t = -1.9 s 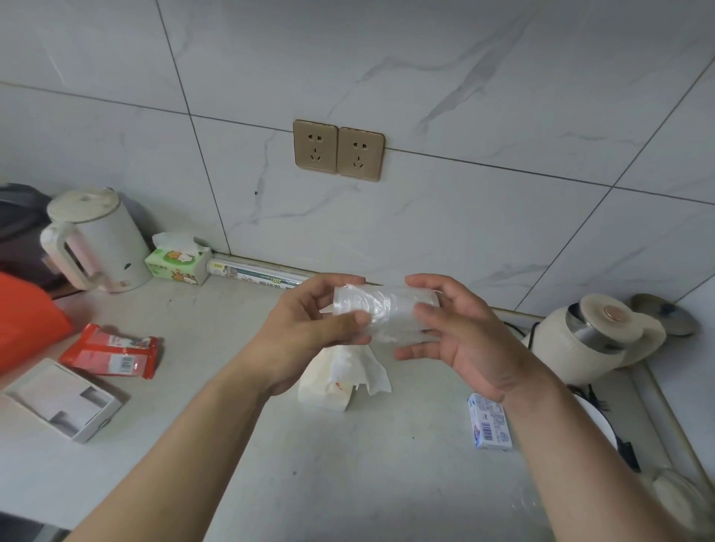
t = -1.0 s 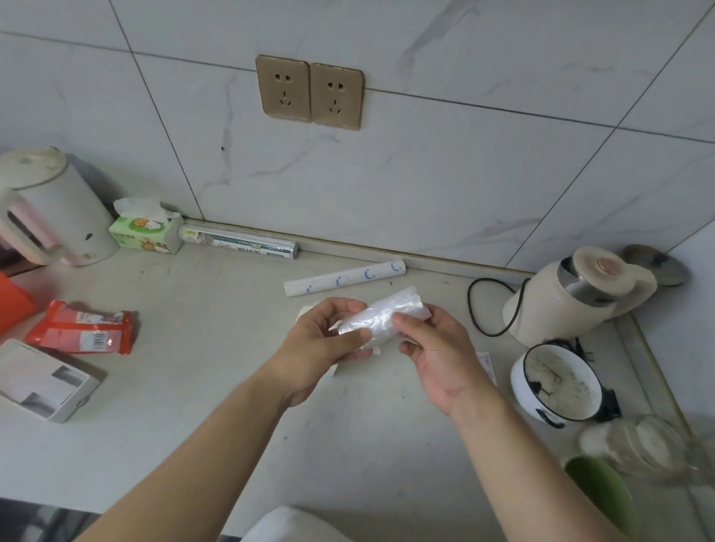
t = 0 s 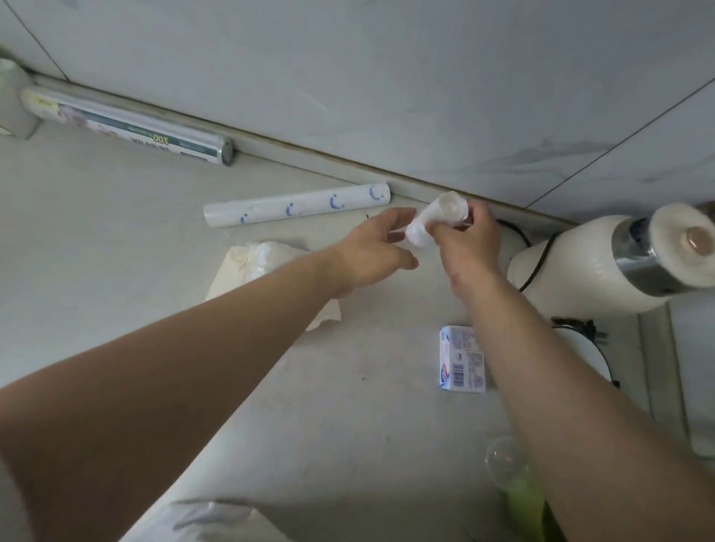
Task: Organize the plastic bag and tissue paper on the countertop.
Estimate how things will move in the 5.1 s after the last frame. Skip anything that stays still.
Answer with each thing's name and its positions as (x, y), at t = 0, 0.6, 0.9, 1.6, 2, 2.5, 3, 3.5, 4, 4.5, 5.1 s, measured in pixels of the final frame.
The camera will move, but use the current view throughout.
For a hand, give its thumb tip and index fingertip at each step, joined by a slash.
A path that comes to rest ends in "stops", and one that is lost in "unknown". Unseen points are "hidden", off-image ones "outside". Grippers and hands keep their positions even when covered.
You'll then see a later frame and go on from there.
small roll of clear plastic bags: (437, 220) (439, 201) (439, 201) (441, 203) (451, 236) (457, 234) (440, 233) (438, 233) (446, 234) stops
long white roll with blue print: (297, 204) (297, 204) (297, 204) (310, 203) (383, 191) (400, 195) (406, 194) stops
cream tissue paper pack: (263, 274) (263, 274) (263, 274) (263, 274) (263, 274) (263, 274) (263, 274) (263, 274) (263, 274) (263, 274) (285, 294)
left hand: (412, 263)/(411, 213) (424, 232)/(425, 187) (391, 241)/(393, 203) (337, 205)/(349, 186) (399, 203)/(419, 187) (409, 216)/(425, 199) (373, 240)/(382, 214) (404, 251)/(408, 225) (399, 234)/(406, 205) (217, 272)/(219, 247) (243, 321)/(233, 260)
right hand: (429, 226)/(448, 206) (430, 206)/(447, 189) (422, 206)/(460, 184) (440, 197)/(451, 191) (452, 227)/(464, 222) (465, 223)/(467, 229) (456, 223)/(454, 234) (458, 236)/(461, 235) (463, 243)/(480, 232) (313, 313)/(324, 286) (281, 337)/(327, 303)

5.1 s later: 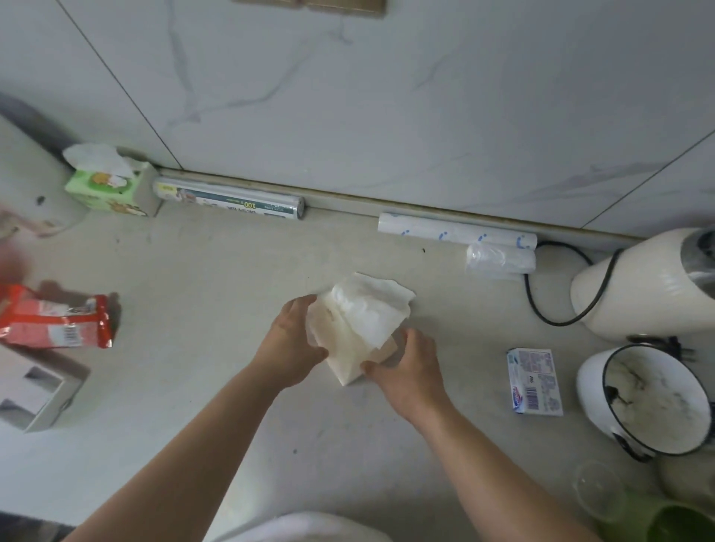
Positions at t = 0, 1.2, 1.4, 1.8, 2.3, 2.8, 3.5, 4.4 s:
cream tissue paper pack: (356, 326) (412, 257) (412, 252) (413, 254) (411, 258) (417, 258) (435, 252) (436, 256)
left hand: (326, 352)/(314, 299) (372, 257)/(369, 258) (382, 262)/(372, 252) (395, 219)/(385, 207) (393, 266)/(395, 250) (401, 280)/(401, 256) (404, 280)/(404, 246) (217, 404)/(206, 354)
right hand: (361, 365)/(397, 333) (426, 249)/(430, 240) (424, 248)/(426, 233) (427, 262)/(430, 241) (439, 260)/(437, 251) (429, 276)/(441, 249) (449, 274)/(464, 247) (260, 387)/(261, 349)

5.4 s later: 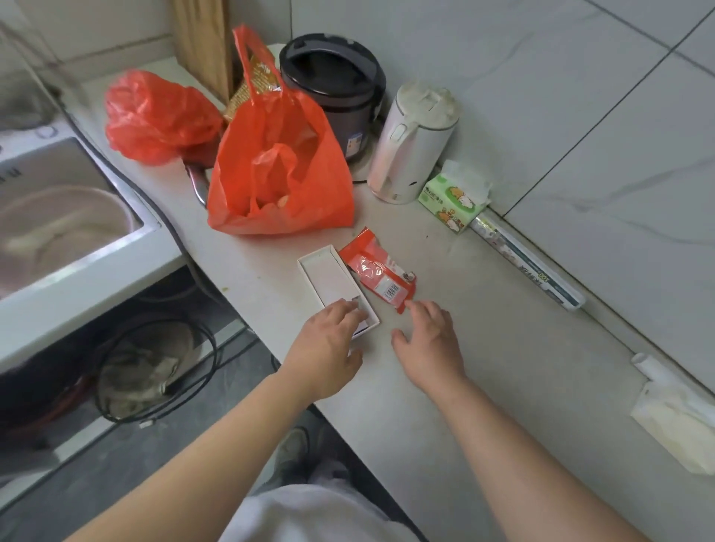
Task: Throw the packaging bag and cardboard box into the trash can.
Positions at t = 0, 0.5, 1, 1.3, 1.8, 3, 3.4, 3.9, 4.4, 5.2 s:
red packaging bag: (379, 270) (367, 267) (379, 259) (388, 274) (235, 371) outside outside outside outside outside
left hand: (358, 350)/(364, 312) (353, 360)/(353, 323) (347, 372)/(343, 331) (341, 396)/(335, 351) outside/(161, 537) outside outside outside outside outside/(78, 521)
right hand: (400, 332)/(407, 308) (399, 300)/(406, 266) (403, 304)/(415, 275) (410, 333)/(426, 297) (242, 488)/(240, 427) outside outside outside outside (184, 523)/(213, 487)

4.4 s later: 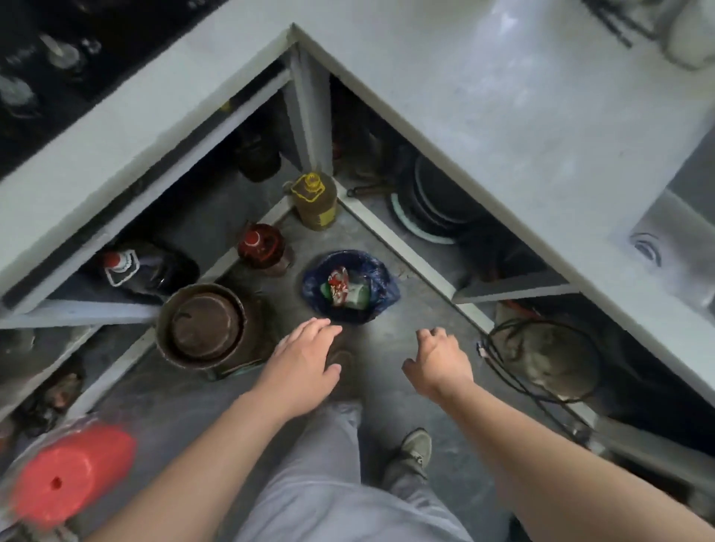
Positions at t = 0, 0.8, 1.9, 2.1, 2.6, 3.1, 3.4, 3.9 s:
white cardboard box: outside outside outside outside outside outside outside (399, 406)
left hand: (339, 362)/(338, 321) outside outside outside outside outside outside/(473, 516) (365, 428)/(347, 373)
right hand: (407, 360)/(419, 346) outside outside outside outside outside outside (425, 487)/(447, 438)

